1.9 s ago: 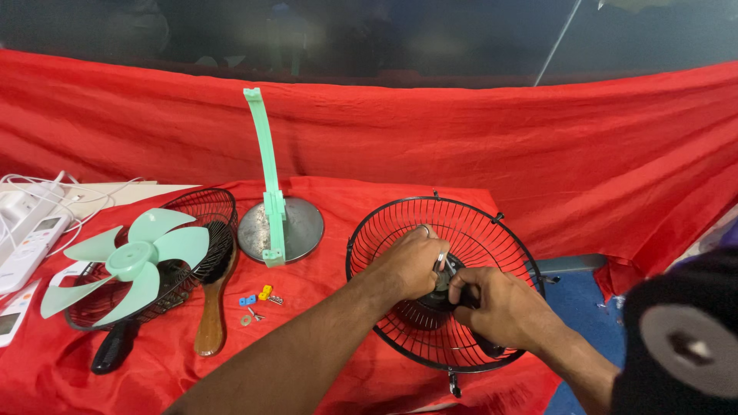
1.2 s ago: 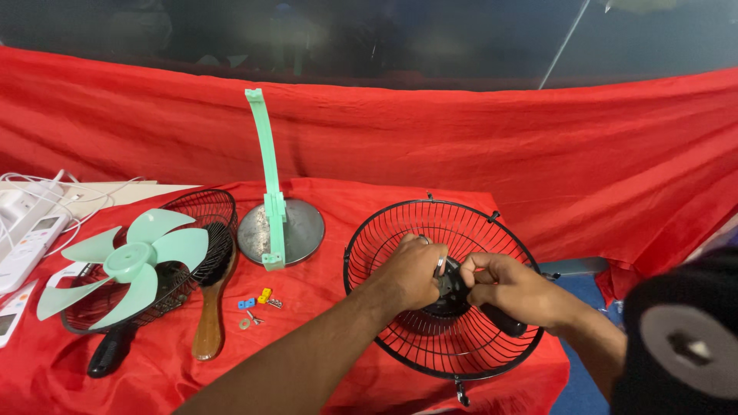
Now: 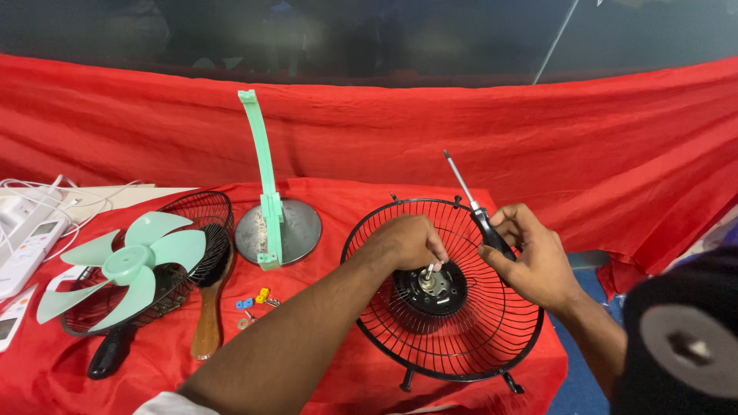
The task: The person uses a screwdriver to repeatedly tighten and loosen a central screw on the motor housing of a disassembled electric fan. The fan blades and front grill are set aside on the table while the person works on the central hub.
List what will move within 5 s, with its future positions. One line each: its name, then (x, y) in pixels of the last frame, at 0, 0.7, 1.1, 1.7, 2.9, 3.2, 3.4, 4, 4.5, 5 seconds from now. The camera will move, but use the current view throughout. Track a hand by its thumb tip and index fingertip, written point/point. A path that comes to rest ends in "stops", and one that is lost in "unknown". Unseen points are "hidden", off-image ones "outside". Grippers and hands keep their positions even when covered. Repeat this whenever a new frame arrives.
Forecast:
black-handled screwdriver: (482, 220) (481, 228) (484, 212) (490, 203) (484, 204) (480, 207) (480, 213) (460, 223) (472, 209) (471, 215)
right hand: (484, 250)/(495, 226) (484, 257)/(497, 231) (500, 239)/(511, 213) (506, 176)/(534, 116) (491, 177)/(505, 141) (521, 145)/(507, 146) (538, 139)/(513, 155) (492, 172)/(472, 188) (514, 151)/(486, 153) (480, 191)/(484, 160)

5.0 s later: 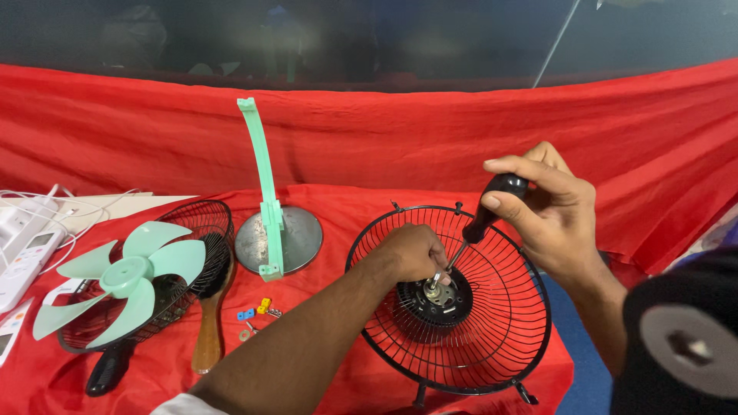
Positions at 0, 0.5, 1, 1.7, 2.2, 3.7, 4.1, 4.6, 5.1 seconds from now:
right hand: (487, 201)/(491, 170) (490, 196)/(476, 164) (469, 206)/(481, 166) (468, 204)/(477, 163) (481, 210)/(472, 167) (495, 175)/(497, 160) (487, 183)/(483, 164) (525, 173)/(501, 160) (486, 179)/(484, 163)

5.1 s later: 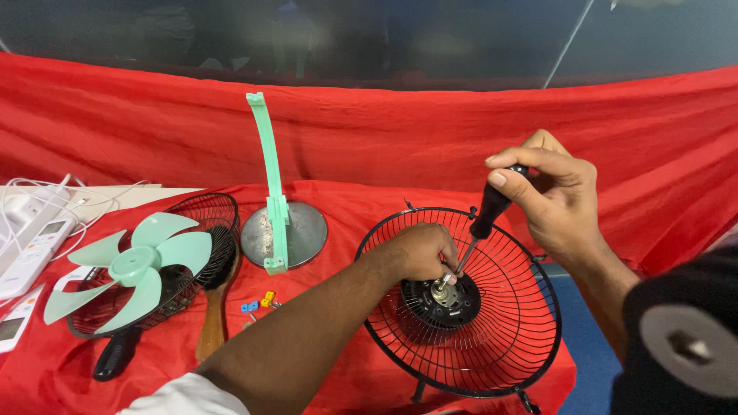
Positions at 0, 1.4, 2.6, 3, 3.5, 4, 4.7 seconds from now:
right hand: (493, 178)/(492, 162) (518, 186)/(508, 160) (484, 176)/(491, 148) (482, 178)/(490, 144) (518, 181)/(506, 156) (493, 189)/(484, 164) (499, 162)/(496, 150)

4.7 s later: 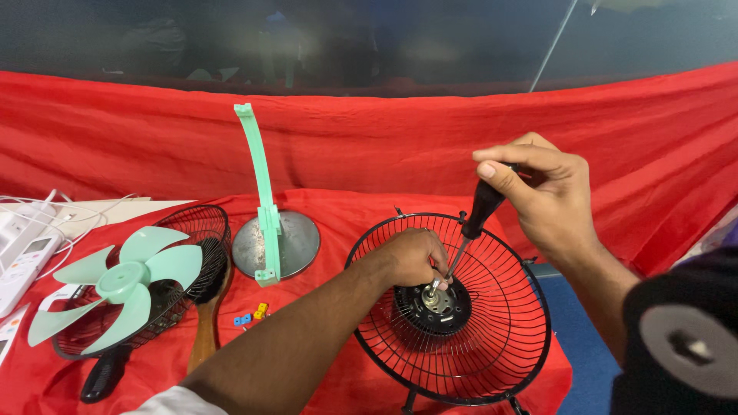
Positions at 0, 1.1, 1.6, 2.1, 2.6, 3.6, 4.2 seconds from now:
black-handled screwdriver: (474, 224) (476, 226) (479, 232) (474, 230) (467, 241) (477, 236) (478, 231)
right hand: (484, 170)/(481, 158) (483, 193)/(483, 152) (507, 208)/(490, 170) (474, 192)/(475, 166) (491, 208)/(468, 187) (510, 199)/(493, 174) (504, 201)/(495, 174)

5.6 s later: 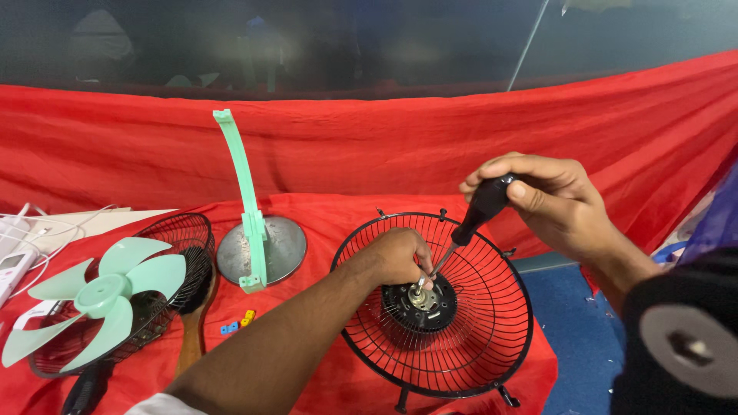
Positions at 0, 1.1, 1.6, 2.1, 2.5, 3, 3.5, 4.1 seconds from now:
black-handled screwdriver: (466, 231) (456, 233) (448, 228) (459, 233) (455, 230) (458, 232) (458, 228) (459, 226)
right hand: (514, 188)/(490, 173) (493, 195)/(467, 184) (462, 195)/(456, 171) (495, 196)/(477, 184) (467, 189)/(461, 176) (494, 193)/(470, 169) (499, 155)/(480, 173) (477, 149)/(471, 169)

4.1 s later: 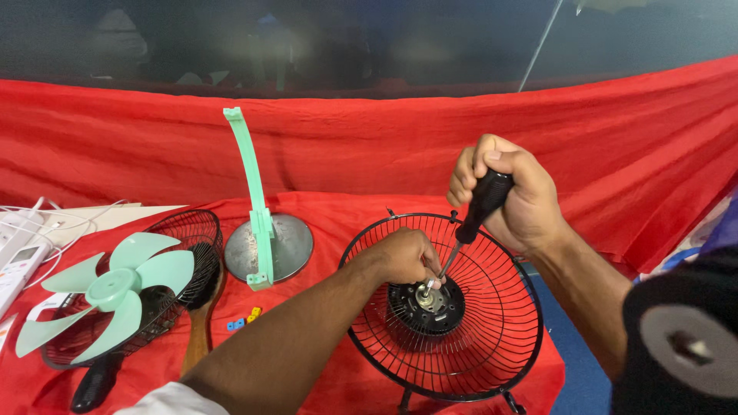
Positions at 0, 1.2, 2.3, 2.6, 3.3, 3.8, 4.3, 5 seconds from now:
right hand: (490, 150)/(483, 170) (480, 194)/(491, 159) (497, 189)/(488, 171) (521, 187)/(499, 171) (499, 193)/(487, 163) (505, 178)/(492, 166) (505, 183)/(490, 166) (484, 195)/(481, 167)

